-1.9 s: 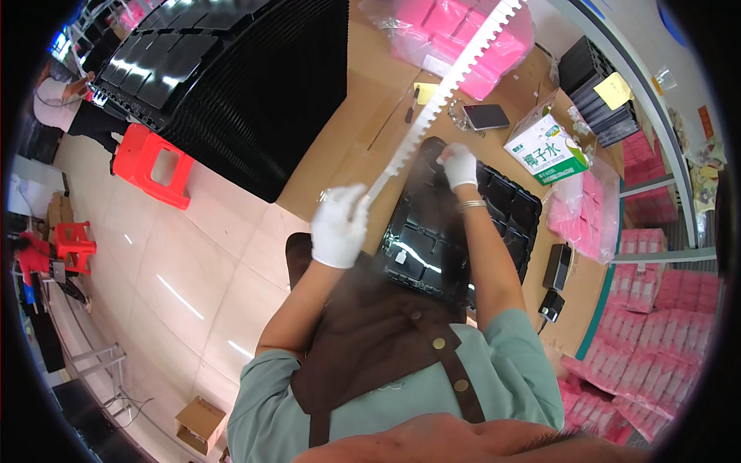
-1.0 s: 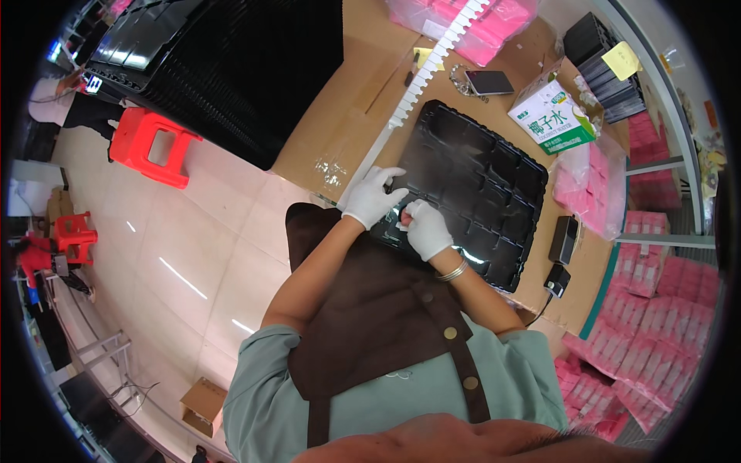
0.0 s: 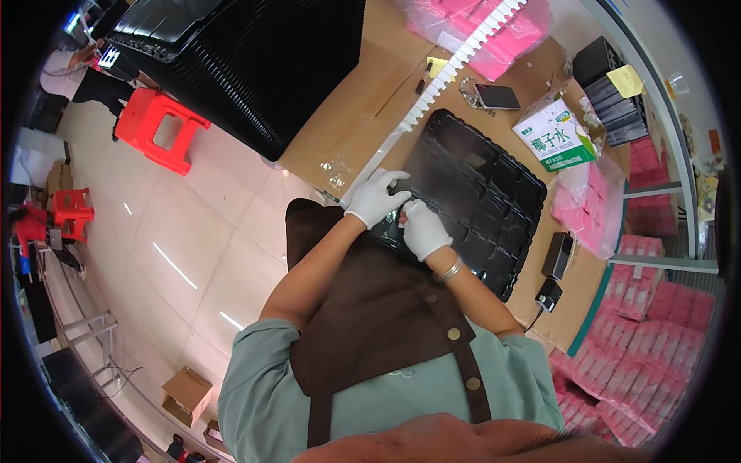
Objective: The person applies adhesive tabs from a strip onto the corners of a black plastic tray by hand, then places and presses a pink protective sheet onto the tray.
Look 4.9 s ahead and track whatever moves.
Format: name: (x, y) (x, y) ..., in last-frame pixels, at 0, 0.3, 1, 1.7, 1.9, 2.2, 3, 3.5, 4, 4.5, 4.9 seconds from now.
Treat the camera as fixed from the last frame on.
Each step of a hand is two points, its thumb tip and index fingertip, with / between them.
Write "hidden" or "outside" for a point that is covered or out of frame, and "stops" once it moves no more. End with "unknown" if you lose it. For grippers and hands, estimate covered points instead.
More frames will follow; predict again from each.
left hand: (407, 196)/(406, 177) (407, 197)/(406, 178) (403, 196)/(401, 177) (399, 192)/(397, 174) (399, 186)/(395, 168) (397, 188)/(392, 171) (390, 190)/(385, 174) stops
right hand: (408, 220)/(408, 217) (407, 222)/(405, 218) (508, 156)/(507, 158) (580, 406)/(569, 378) outside outside (590, 410)/(546, 416) (597, 400)/(570, 407) (592, 394)/(554, 405) (588, 402)/(552, 416) (573, 391)/(541, 395)

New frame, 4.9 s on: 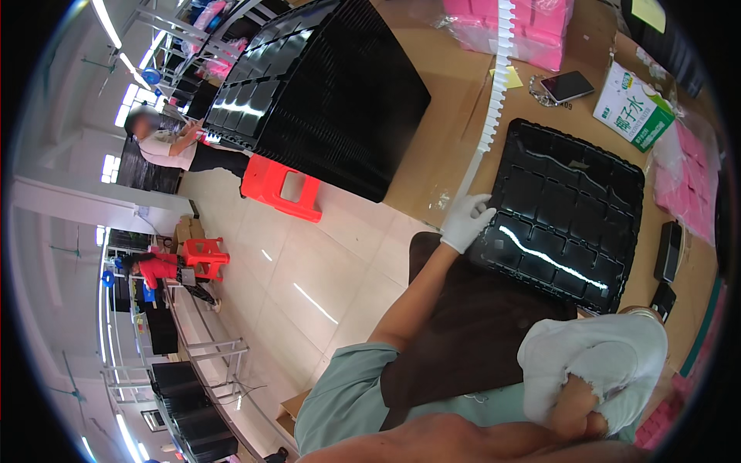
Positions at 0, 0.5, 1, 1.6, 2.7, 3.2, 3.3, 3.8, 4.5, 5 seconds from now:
pink protective sheet: hidden hidden hidden hidden hidden hidden hidden hidden (663, 170) (572, 204)
left hand: (493, 213)/(488, 198) (498, 214)/(495, 199) (496, 213)/(492, 200) (499, 214)/(495, 200) (426, 181)/(472, 160) (460, 186)/(478, 185) (463, 190)/(475, 188) (457, 200)/(463, 195) (571, 205)/(586, 210) (529, 188)/(532, 196)
right hand: (574, 438)/(544, 432) (565, 435)/(548, 422) (526, 436)/(523, 429) (579, 394)/(573, 394) (465, 270)/(464, 253) (508, 255)/(504, 248) (542, 232)/(539, 224) (672, 195)/(672, 194) (639, 200)/(636, 198) (628, 230)/(635, 219)

